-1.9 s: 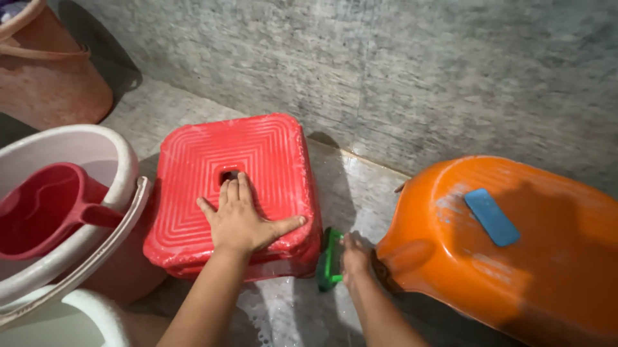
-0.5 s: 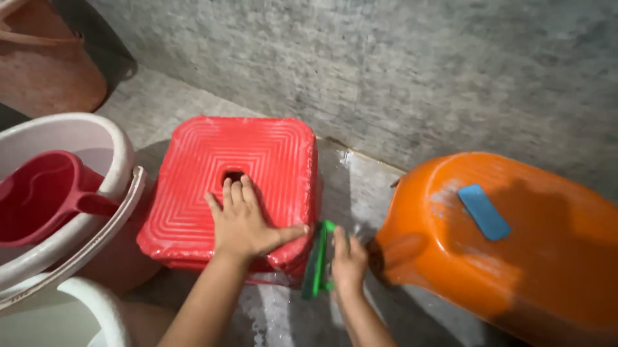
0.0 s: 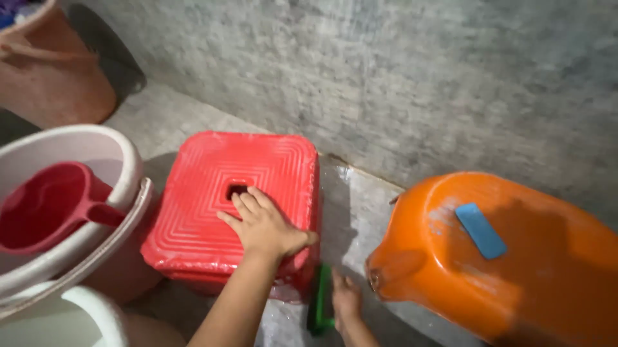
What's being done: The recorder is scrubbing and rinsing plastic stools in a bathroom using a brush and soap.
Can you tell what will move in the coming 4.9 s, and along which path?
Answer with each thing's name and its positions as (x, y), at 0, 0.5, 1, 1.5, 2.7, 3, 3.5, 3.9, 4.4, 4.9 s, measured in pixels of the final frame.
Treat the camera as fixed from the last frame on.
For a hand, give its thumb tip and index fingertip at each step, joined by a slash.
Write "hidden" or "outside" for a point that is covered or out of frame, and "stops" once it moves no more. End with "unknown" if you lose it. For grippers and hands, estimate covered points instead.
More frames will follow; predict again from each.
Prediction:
red plastic stool: (237, 206) (269, 195) (269, 196) (265, 196) (265, 195) (264, 196) (255, 198) (251, 203) (250, 205) (245, 199)
green scrub brush: (321, 299) (366, 199) (361, 206) (352, 224) (303, 309) (350, 229) (345, 239) (331, 259) (331, 268) (332, 253)
left hand: (314, 242)/(248, 188) (320, 233)/(278, 182) (318, 229)/(279, 185) (313, 219)/(277, 184) (313, 252)/(276, 185) (292, 261)/(273, 188) (285, 259)/(265, 182) (289, 262)/(260, 186) (285, 260)/(260, 186) (279, 258)/(258, 185)
right hand: (337, 269)/(330, 278) (389, 186)/(380, 195) (380, 193)/(381, 203) (362, 204)/(368, 215) (334, 277)/(337, 278) (372, 223)/(365, 228) (366, 231)/(357, 240) (363, 247)/(347, 247) (359, 247)/(348, 252) (360, 235)/(349, 241)

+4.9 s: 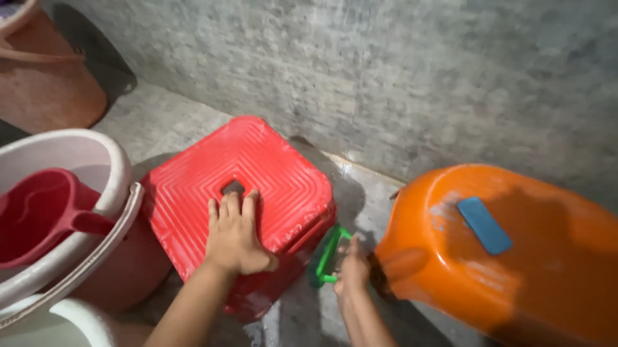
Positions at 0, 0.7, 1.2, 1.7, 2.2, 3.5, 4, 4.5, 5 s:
green scrub brush: (329, 255) (317, 260) (325, 263) (320, 277) (337, 284) (310, 303) (313, 297) (307, 307) (337, 302)
left hand: (274, 265)/(250, 192) (247, 270)/(245, 192) (278, 260)/(260, 180) (275, 268)/(262, 187) (276, 267)/(265, 188) (276, 264)/(262, 188) (277, 265)/(263, 188) (275, 266)/(263, 187) (246, 261)/(247, 183)
right hand: (357, 236)/(346, 243) (343, 226)/(334, 235) (356, 247)/(355, 246) (352, 253)/(342, 252) (358, 256)/(358, 257) (329, 291)/(327, 294) (329, 287)/(323, 287) (320, 300)/(318, 302) (354, 285)/(348, 291)

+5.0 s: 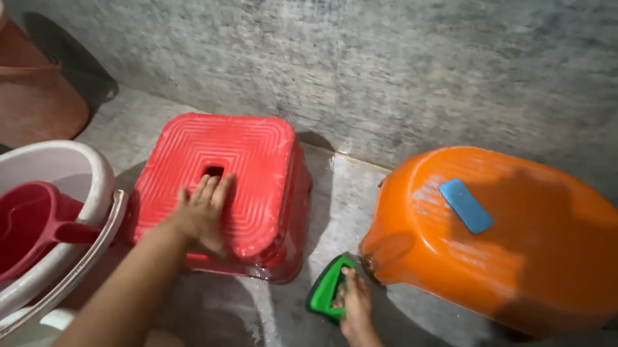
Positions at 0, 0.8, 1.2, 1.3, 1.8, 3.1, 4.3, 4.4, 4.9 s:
green scrub brush: (330, 287) (293, 288) (282, 283) (289, 270) (280, 286) (321, 234) (309, 243) (323, 236) (313, 255)
left hand: (235, 252)/(232, 173) (285, 212)/(228, 165) (274, 233)/(235, 174) (275, 235)/(239, 177) (271, 221)/(237, 179) (280, 250)/(237, 181) (232, 255)/(231, 171) (232, 261)/(229, 177) (273, 237)/(229, 162)
right hand: (347, 271)/(341, 276) (324, 264)/(303, 264) (320, 253)/(307, 281) (327, 240)/(315, 267) (313, 249)/(313, 250) (341, 221)/(329, 235) (343, 226)/(326, 233) (348, 224)/(334, 228) (340, 238)/(324, 244)

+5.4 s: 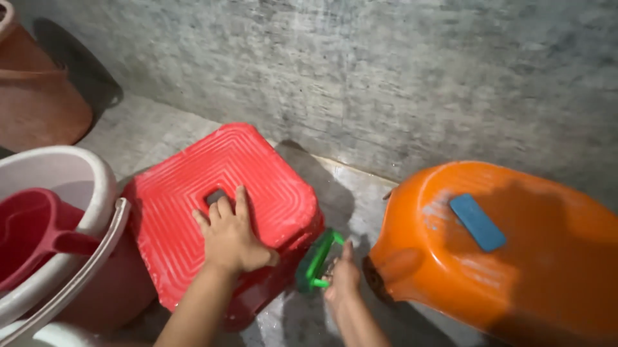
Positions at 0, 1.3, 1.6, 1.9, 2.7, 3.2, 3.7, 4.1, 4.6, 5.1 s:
red plastic stool: (221, 216) (257, 233) (251, 236) (255, 236) (254, 238) (256, 237) (259, 236) (263, 228) (257, 247) (225, 236)
green scrub brush: (319, 260) (299, 259) (244, 161) (241, 295) (173, 200) (240, 186) (310, 262) (252, 146) (370, 278) (332, 198)
left hand: (273, 259)/(232, 183) (287, 277)/(221, 216) (235, 261)/(180, 223) (173, 255)/(152, 234) (174, 261)/(132, 246) (162, 259)/(137, 243) (197, 248)/(167, 230) (233, 247)/(191, 227) (287, 254)/(237, 218) (304, 237)/(230, 225)
right hand: (348, 241)/(334, 253) (304, 210)/(312, 198) (252, 131)/(265, 141) (251, 250)/(256, 238) (192, 168)/(205, 171) (253, 160)/(264, 165) (307, 230)/(322, 237) (254, 130)/(261, 136) (385, 249)/(378, 255) (344, 186)/(342, 193)

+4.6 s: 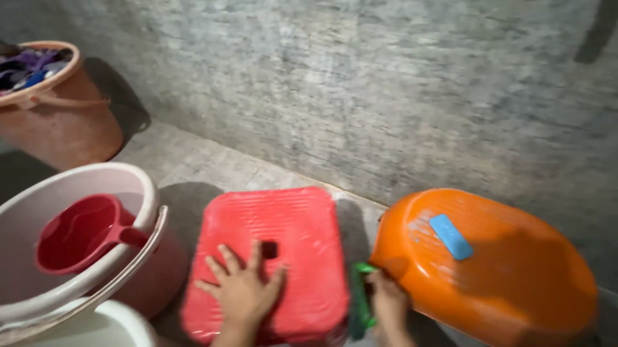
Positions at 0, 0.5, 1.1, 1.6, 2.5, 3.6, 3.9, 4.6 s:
red plastic stool: (268, 264) (242, 254) (245, 261) (253, 252) (246, 243) (241, 245) (242, 243) (253, 244)
green scrub brush: (361, 300) (327, 231) (329, 278) (340, 256) (471, 225) (491, 244) stops
red plastic mug: (83, 233) (83, 233) (83, 233) (83, 233) (83, 233) (62, 251) (81, 234) (153, 249)
left hand: (292, 270)/(253, 239) (307, 259)/(246, 246) (318, 276)/(250, 248) (324, 275)/(259, 242) (53, 234)/(48, 228) (84, 261)/(68, 238) (84, 248)/(64, 237) (150, 258)/(125, 241)
right hand: (375, 276)/(370, 282) (341, 218)/(339, 224) (343, 262)/(341, 270) (353, 241)/(354, 250) (480, 192)/(484, 196) (249, 314)/(233, 262) (250, 280)/(250, 243) (252, 226)/(279, 189)

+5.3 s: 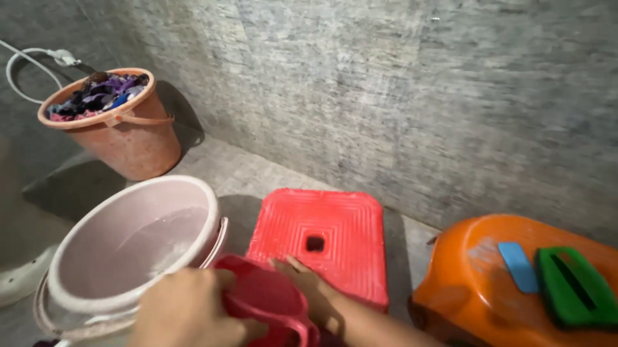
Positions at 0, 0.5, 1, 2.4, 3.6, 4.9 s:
red plastic stool: (317, 255) (317, 255) (309, 261) (315, 243) (309, 249) (311, 234)
red plastic mug: (263, 302) outside outside (414, 280) (152, 254) (278, 294)
left hand: (254, 328)/(233, 299) outside (293, 275)/(258, 261) (335, 271)/(312, 236) (178, 258)/(152, 243) (256, 319)/(243, 282)
right hand: (275, 305)/(260, 282) outside/(364, 337) (362, 309)/(380, 301) (449, 229)/(428, 235) (339, 319)/(298, 240) (347, 318)/(307, 243)

